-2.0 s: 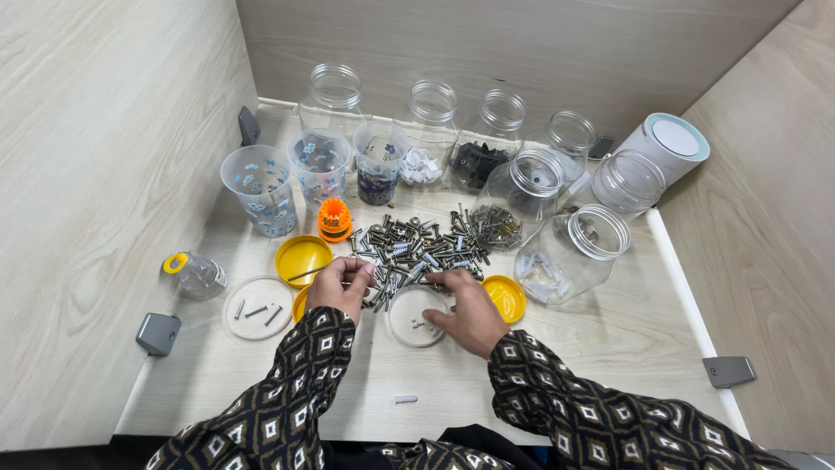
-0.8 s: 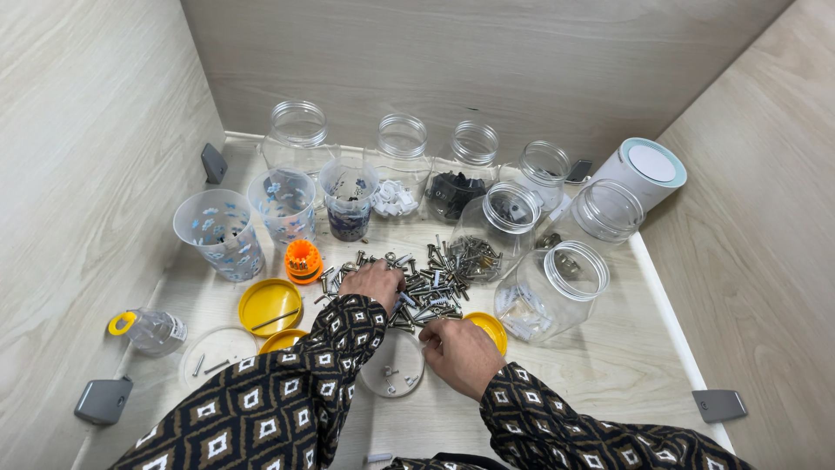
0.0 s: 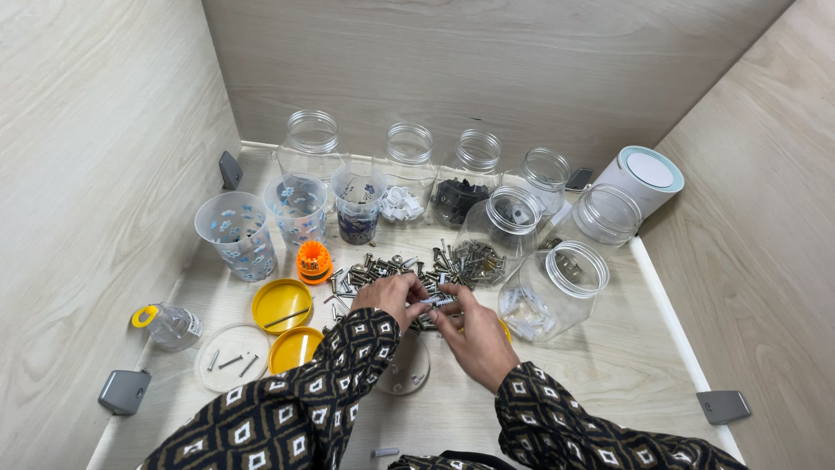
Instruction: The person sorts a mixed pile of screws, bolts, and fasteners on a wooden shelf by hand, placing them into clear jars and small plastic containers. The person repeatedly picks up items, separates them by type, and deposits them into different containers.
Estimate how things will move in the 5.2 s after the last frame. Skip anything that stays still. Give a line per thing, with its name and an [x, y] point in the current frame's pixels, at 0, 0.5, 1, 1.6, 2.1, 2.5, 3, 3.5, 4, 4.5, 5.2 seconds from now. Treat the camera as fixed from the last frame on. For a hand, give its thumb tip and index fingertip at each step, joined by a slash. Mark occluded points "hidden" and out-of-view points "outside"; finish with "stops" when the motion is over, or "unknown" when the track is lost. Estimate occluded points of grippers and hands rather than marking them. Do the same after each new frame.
white plastic wall plug: [438, 300] [516, 254] hidden hidden hidden hidden hidden hidden hidden hidden hidden
small metal screw: hidden hidden hidden hidden hidden hidden [444, 341] [456, 251] [531, 205] hidden hidden
clear round plastic lid: [402, 364] [402, 364] [402, 364] [402, 364] [402, 364] [415, 373] [411, 381] stops
left hand: [427, 309]/[420, 302] [391, 333]/[392, 317] [394, 355]/[396, 339] [409, 343]/[399, 330] [411, 331]/[397, 332] [403, 326]/[397, 327] [404, 327]/[397, 323] [433, 307]/[426, 290] [400, 327]/[401, 320] [403, 323]/[401, 314] [407, 276]/[403, 263]
right hand: [434, 315]/[441, 288] [521, 264]/[521, 255] [572, 261]/[576, 264] [540, 281]/[549, 269] [536, 288]/[532, 277] [451, 370]/[448, 354] [437, 351]/[433, 331] [460, 265]/[457, 254] [516, 208]/[519, 199] [506, 208]/[508, 197] [424, 292]/[423, 274]

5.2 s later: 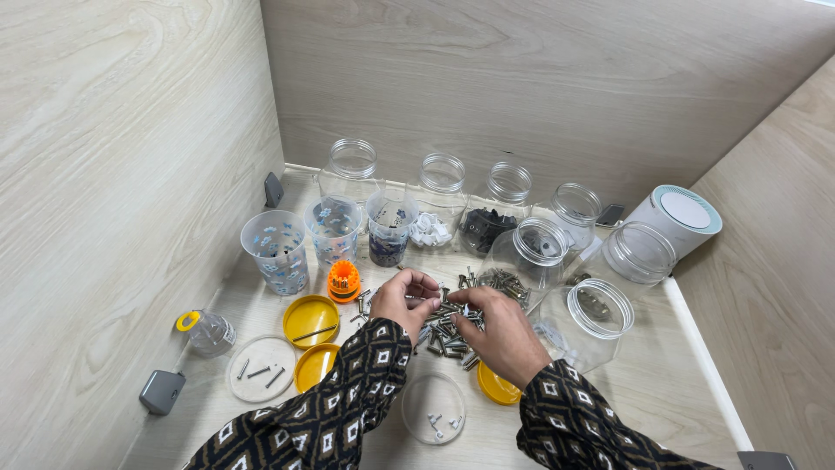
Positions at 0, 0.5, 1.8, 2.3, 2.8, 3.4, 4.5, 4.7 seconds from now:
left hand: [436, 302]/[433, 289] [442, 296]/[439, 285] [409, 329]/[390, 290] [423, 306]/[410, 265] [413, 299]/[413, 277] [407, 297]/[404, 278] [412, 237]/[419, 230] [419, 287]/[415, 267]
right hand: [453, 318]/[452, 300] [453, 308]/[451, 299] [421, 307]/[446, 268] [419, 286]/[453, 268] [421, 292]/[449, 287] [417, 305]/[444, 282] [414, 309]/[442, 289] [423, 299]/[450, 280]

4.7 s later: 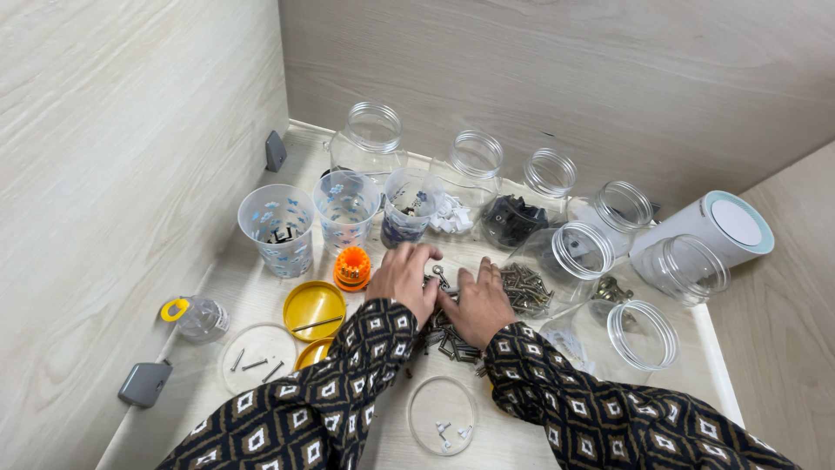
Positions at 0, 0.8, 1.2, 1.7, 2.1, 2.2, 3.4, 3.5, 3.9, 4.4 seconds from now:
thin metal screw: hidden hidden [462, 281] [450, 288] [445, 295] [445, 298] [446, 350] [435, 347] [324, 281] [334, 256]
left hand: [436, 282]/[433, 258] [430, 316]/[406, 261] [431, 324]/[407, 270] [425, 328]/[410, 273] [449, 323]/[436, 287] [449, 325]/[443, 298] [445, 364]/[442, 351] [433, 357]/[429, 343] [319, 285]/[315, 283] [333, 260]/[332, 254]
right hand: [436, 292]/[466, 271] [443, 289]/[486, 272] [467, 290]/[469, 281] [467, 299]/[457, 282] [452, 303]/[447, 282] [449, 306]/[446, 284] [453, 354]/[451, 330] [446, 367]/[449, 342] [435, 395]/[438, 357] [435, 398]/[441, 368]

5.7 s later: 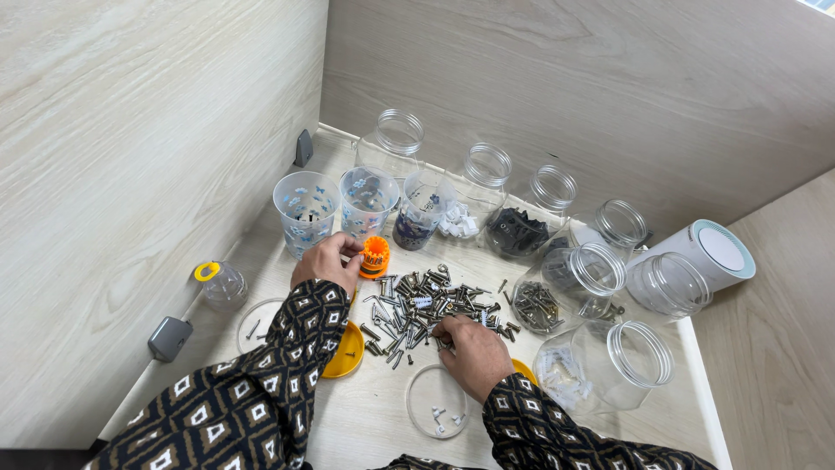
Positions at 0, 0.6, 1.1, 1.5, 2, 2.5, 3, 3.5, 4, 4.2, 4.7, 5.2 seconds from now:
small silver screw: hidden hidden [446, 318] [524, 293] [614, 274] hidden hidden hidden hidden hidden hidden hidden
left hand: [360, 258]/[358, 252] [439, 310]/[441, 295] [449, 328]/[446, 316] [439, 330]/[439, 315] [426, 347]/[425, 320] [431, 331]/[417, 278] [438, 334]/[421, 276] [439, 331]/[428, 275] [442, 324]/[421, 273] [442, 321]/[421, 274] [438, 324]/[419, 274] [427, 326]/[415, 275]
right hand: [444, 352]/[441, 337] [441, 344]/[440, 338] [460, 320]/[453, 314] [531, 305]/[530, 284] [616, 283]/[616, 271] [484, 319]/[505, 297] [458, 291]/[496, 288] [451, 275]/[492, 276] [496, 307]/[499, 296] [504, 293]/[504, 286] [487, 296]/[493, 292] [486, 299]/[477, 291]

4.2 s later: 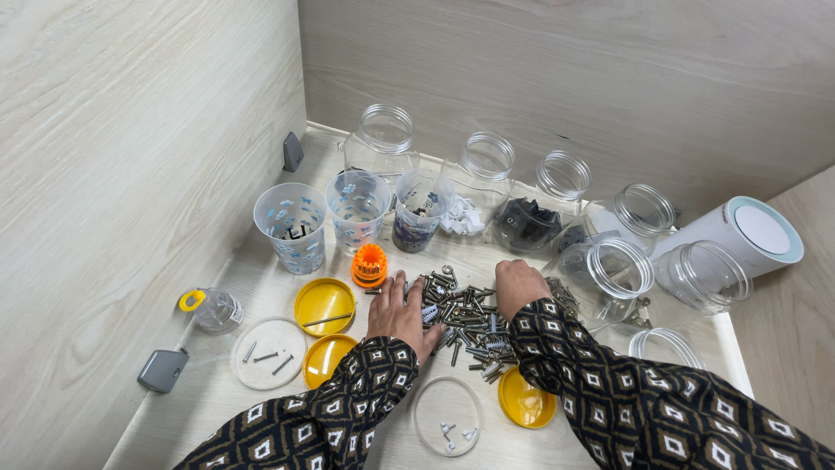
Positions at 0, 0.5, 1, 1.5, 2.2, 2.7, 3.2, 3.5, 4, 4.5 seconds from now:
slim silver screw: hidden hidden hidden hidden [429, 349] [396, 372] [313, 334] [316, 334] hidden hidden
left hand: [443, 326]/[417, 276] [439, 330]/[415, 276] [427, 332]/[411, 277] [442, 318]/[433, 267] [426, 359]/[420, 356] [387, 380]/[389, 367] [310, 338]/[309, 326] [313, 335]/[311, 328] [405, 363]/[410, 349] [436, 385]/[438, 364]
right hand: [510, 288]/[510, 281] [490, 294]/[497, 288] [490, 296]/[480, 288] [461, 300]/[460, 277] [441, 357]/[443, 323] [449, 376]/[451, 353] [450, 398]/[448, 378] [451, 399]/[448, 382] [482, 380]/[483, 359] [513, 335]/[509, 318]

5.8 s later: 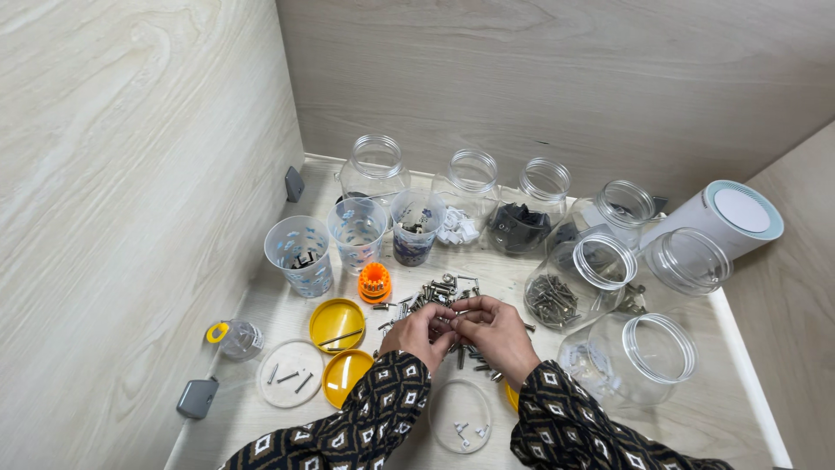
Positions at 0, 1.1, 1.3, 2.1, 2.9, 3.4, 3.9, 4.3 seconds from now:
dark metal screw: [453, 321] [344, 311] [341, 326] hidden hidden [327, 349] [327, 349] hidden
left hand: [454, 337]/[450, 320] [345, 311]/[345, 300] [337, 330]/[338, 319] [383, 320]/[372, 315] [402, 324]/[391, 320] [460, 322]/[448, 307] [392, 322]/[395, 305] [386, 313]/[390, 296]
right hand: [457, 321]/[455, 308] [482, 367]/[495, 319] [484, 368]/[495, 322] [484, 363]/[493, 320] [477, 357]/[491, 319] [496, 295]/[491, 283] [632, 259]/[626, 251] [638, 265]/[635, 252]

